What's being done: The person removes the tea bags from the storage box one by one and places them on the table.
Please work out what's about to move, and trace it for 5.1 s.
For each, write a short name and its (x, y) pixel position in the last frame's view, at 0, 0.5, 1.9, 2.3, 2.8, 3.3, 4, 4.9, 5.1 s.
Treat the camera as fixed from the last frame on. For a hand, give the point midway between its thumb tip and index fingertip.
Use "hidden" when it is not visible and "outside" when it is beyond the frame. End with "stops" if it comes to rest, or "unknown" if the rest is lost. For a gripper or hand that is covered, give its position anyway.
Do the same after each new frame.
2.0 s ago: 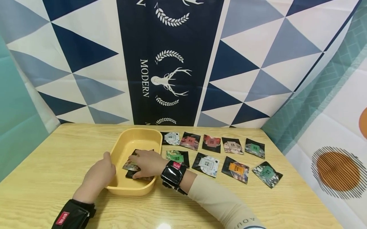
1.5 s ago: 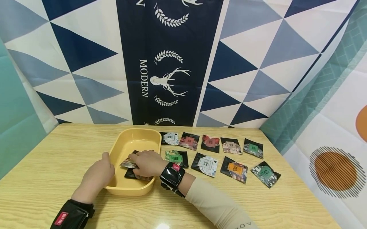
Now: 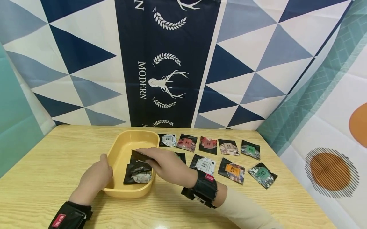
tea bag with pale yellow label: (141, 156) (163, 166) (167, 190) stops
tea bag with dark green label: (139, 167) (139, 167) (139, 167) (139, 167) (139, 167) (132, 164) (133, 166) (134, 156) (138, 154)
right hand: (147, 156) (170, 167) (169, 200) (163, 183) (147, 168) (141, 169) (139, 172) (141, 158) (144, 150)

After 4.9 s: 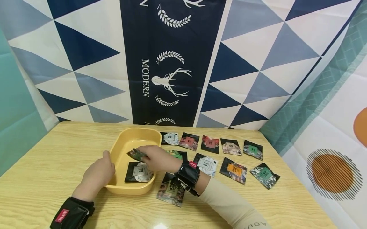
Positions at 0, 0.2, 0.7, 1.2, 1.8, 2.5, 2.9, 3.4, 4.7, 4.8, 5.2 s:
tea bag with dark green label: (138, 155) (141, 152) (152, 156) (172, 168) (201, 189) (201, 192) (201, 192) (194, 200) stops
right hand: (143, 156) (147, 148) (162, 146) (181, 161) (204, 177) (205, 184) (204, 184) (194, 173) (145, 174) (146, 176) (143, 175)

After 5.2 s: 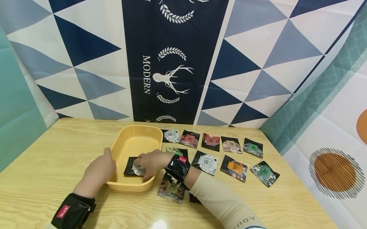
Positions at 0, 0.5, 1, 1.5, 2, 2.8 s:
tea bag with white label: (136, 167) (135, 167) (134, 163) (133, 163) (142, 156) (206, 173)
right hand: (143, 173) (141, 170) (141, 165) (141, 164) (154, 156) (217, 175)

